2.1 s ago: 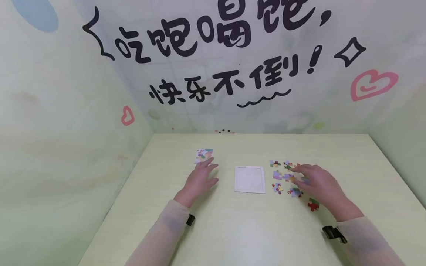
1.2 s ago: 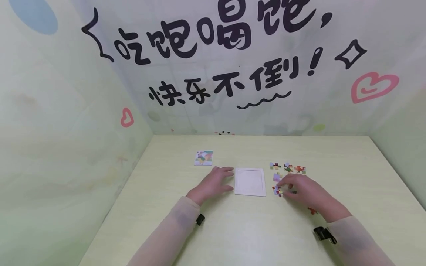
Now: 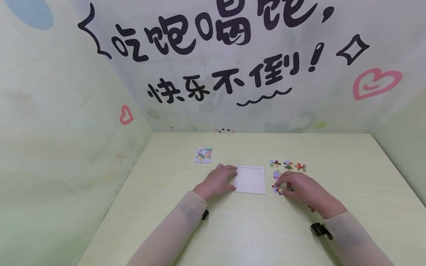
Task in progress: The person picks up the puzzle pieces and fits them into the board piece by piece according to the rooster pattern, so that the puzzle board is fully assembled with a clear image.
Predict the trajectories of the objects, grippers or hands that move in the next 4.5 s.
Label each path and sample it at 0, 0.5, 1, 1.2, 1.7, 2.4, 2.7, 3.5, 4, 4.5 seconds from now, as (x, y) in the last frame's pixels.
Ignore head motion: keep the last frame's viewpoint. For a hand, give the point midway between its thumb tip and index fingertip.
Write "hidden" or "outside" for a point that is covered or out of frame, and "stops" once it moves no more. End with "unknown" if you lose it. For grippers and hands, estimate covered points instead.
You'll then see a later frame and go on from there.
pale multicolored corner puzzle piece: (277, 189) (277, 190) (276, 189) (276, 188) (273, 184) (261, 180) (258, 177) (248, 174) (242, 174) (241, 173)
right hand: (281, 192) (280, 192) (280, 193) (280, 191) (278, 188) (266, 183) (262, 181) (253, 178) (247, 176) (245, 176)

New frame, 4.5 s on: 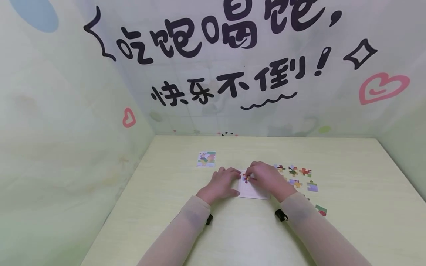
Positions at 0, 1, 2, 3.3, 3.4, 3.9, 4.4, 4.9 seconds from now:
right hand: (249, 180) (247, 175) (268, 184) (287, 190) (289, 191) (296, 195) (301, 200) (304, 201)

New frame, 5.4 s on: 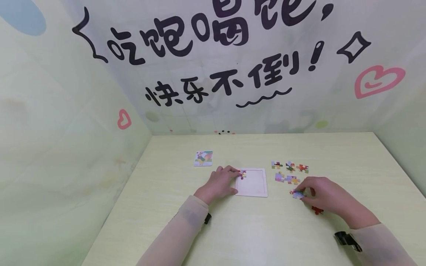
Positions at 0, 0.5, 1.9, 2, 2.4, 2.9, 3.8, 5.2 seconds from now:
blue and green edge puzzle piece: (298, 194) (296, 193) (283, 185) (283, 185) (280, 183) (275, 181) (260, 178) (249, 173)
right hand: (300, 199) (299, 198) (287, 190) (287, 190) (284, 188) (279, 186) (263, 181) (252, 177)

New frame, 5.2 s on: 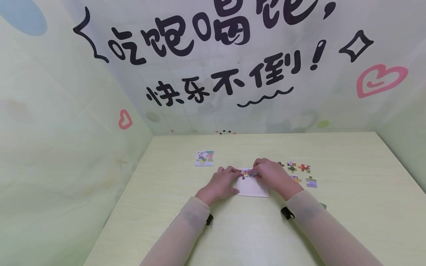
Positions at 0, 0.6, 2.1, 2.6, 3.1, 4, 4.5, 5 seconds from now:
right hand: (254, 177) (254, 177) (267, 181) (277, 182) (279, 183) (289, 188) (296, 189) (306, 194)

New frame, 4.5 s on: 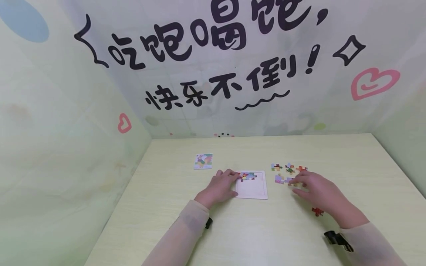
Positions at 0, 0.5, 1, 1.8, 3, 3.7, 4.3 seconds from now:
red and green corner puzzle piece: (317, 211) (317, 211) (317, 211) (318, 207) (315, 204) (308, 199) (295, 192)
right hand: (293, 191) (304, 195) (311, 201) (316, 209) (316, 207) (310, 204) (297, 195)

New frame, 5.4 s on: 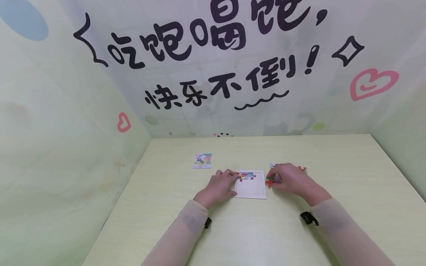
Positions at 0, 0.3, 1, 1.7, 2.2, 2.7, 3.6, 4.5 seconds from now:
red and green corner puzzle piece: (270, 181) (264, 179) (258, 176) stops
right hand: (273, 183) (266, 181) (260, 179) (259, 179) (258, 179) (258, 179) (275, 178) (281, 178)

